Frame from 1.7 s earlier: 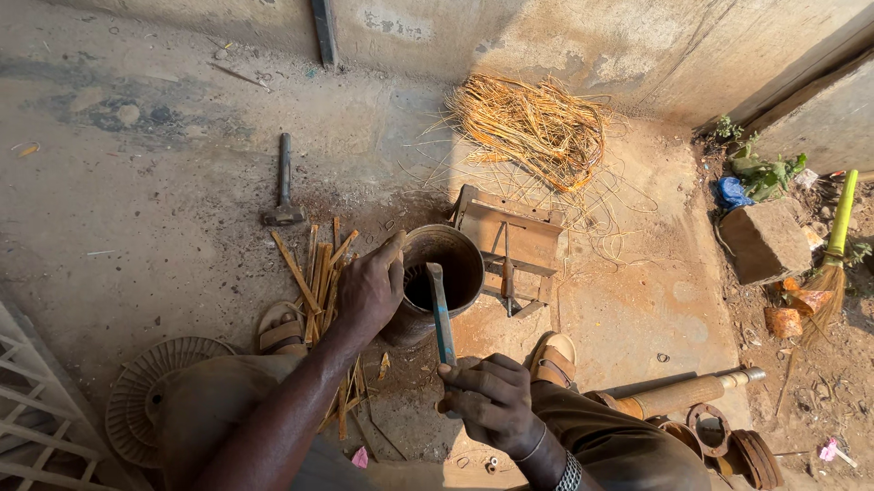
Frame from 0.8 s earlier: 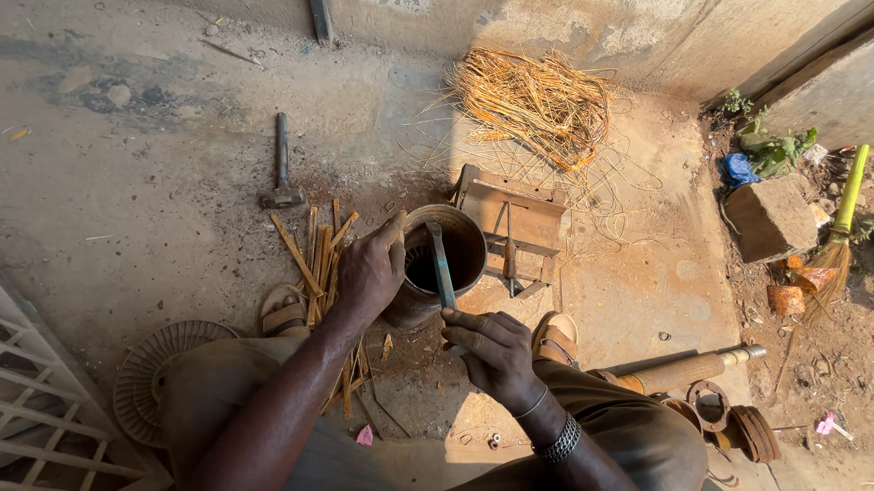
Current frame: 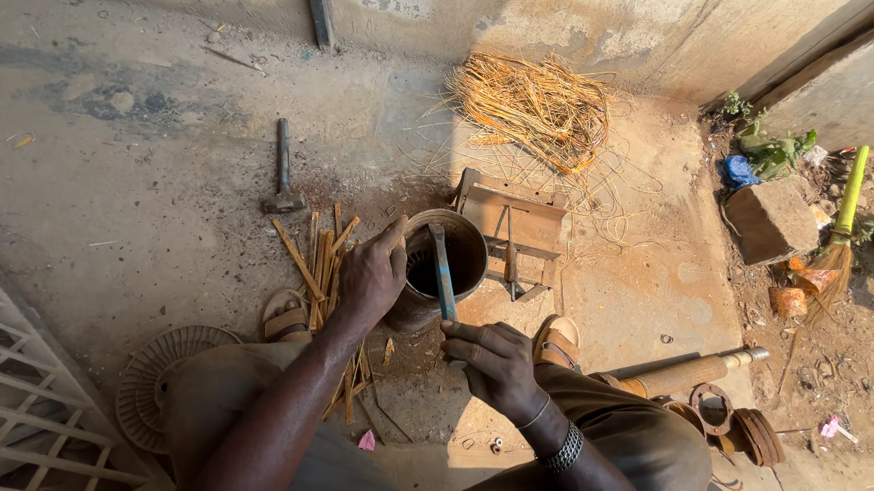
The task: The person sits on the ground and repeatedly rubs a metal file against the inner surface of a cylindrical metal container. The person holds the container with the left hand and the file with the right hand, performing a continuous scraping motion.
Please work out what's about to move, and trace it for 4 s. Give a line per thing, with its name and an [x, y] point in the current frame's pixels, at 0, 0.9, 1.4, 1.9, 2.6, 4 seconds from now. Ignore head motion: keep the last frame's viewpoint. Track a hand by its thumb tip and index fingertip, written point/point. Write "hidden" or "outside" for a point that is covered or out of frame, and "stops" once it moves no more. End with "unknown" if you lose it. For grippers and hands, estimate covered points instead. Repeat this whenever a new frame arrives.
blue metal file with a flat tip: [445, 285] [455, 311] [450, 301] [447, 288] [453, 313] [460, 313]
right hand: [453, 360]/[447, 347] [456, 368]/[459, 359] [453, 362]/[455, 351] [455, 367]/[447, 353] [450, 370]/[454, 363] [456, 374]/[468, 366]

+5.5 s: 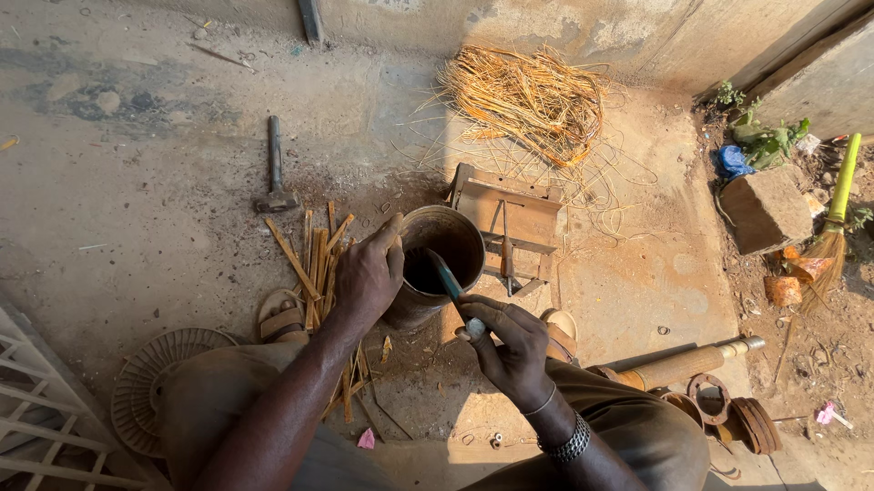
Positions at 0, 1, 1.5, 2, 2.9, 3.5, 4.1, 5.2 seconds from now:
blue metal file with a flat tip: [452, 288] [451, 288] [443, 312] [447, 295] [451, 311] [446, 290] [447, 282] [443, 282]
right hand: [462, 327]/[465, 309] [448, 325]/[451, 315] [437, 363]/[438, 351] [447, 355]/[448, 338] [457, 370]/[457, 371] [453, 357]/[460, 362] [463, 343]/[463, 341] [454, 353]/[449, 349]

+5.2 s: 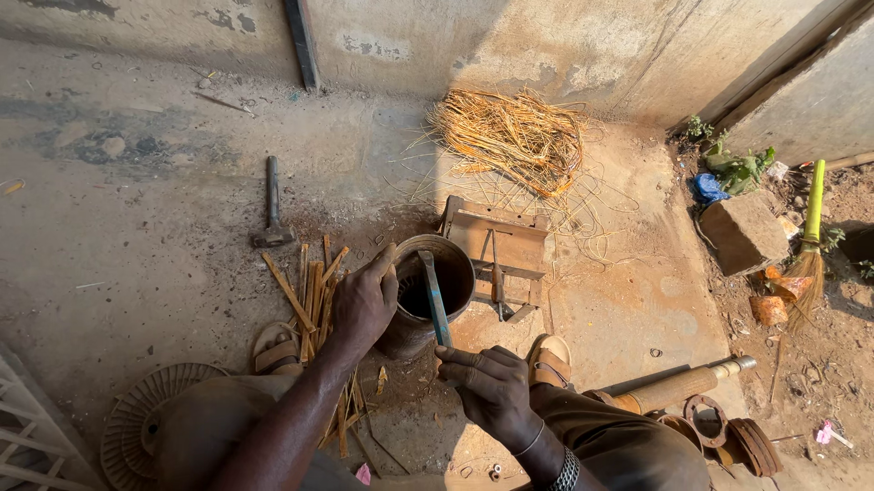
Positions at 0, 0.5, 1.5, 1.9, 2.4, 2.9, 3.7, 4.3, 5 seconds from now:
blue metal file with a flat tip: [437, 308] [436, 307] [447, 327] [439, 303] [442, 317] [438, 309] [432, 303] [436, 319] [438, 313]
right hand: [449, 378]/[445, 374] [455, 371]/[449, 365] [451, 373]/[456, 364] [457, 354]/[454, 343] [437, 363]/[440, 352] [443, 344]/[441, 329] [449, 339]/[443, 330] [449, 366]/[443, 347] [437, 372]/[438, 353]

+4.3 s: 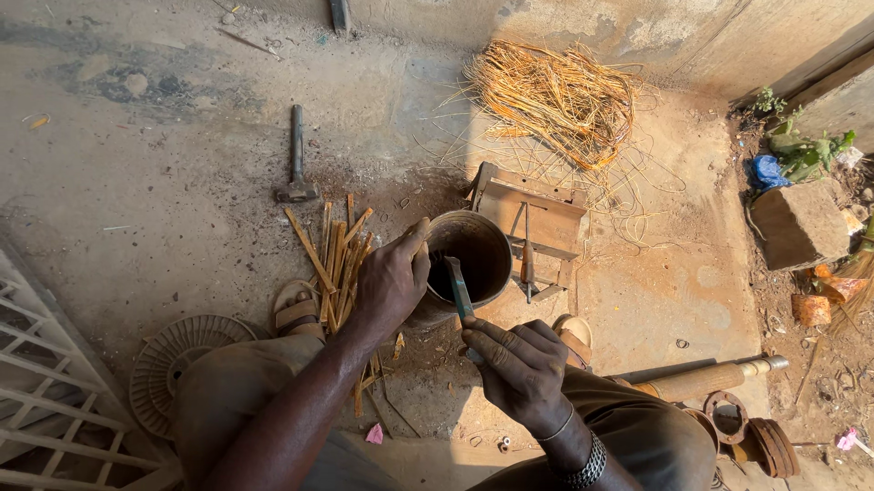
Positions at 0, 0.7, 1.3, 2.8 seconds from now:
blue metal file with a flat tip: [462, 300] [463, 294] [467, 279] [482, 304]
right hand: [470, 349]/[467, 331] [458, 354]/[461, 336] [470, 322]/[488, 311] [483, 342]/[506, 340]

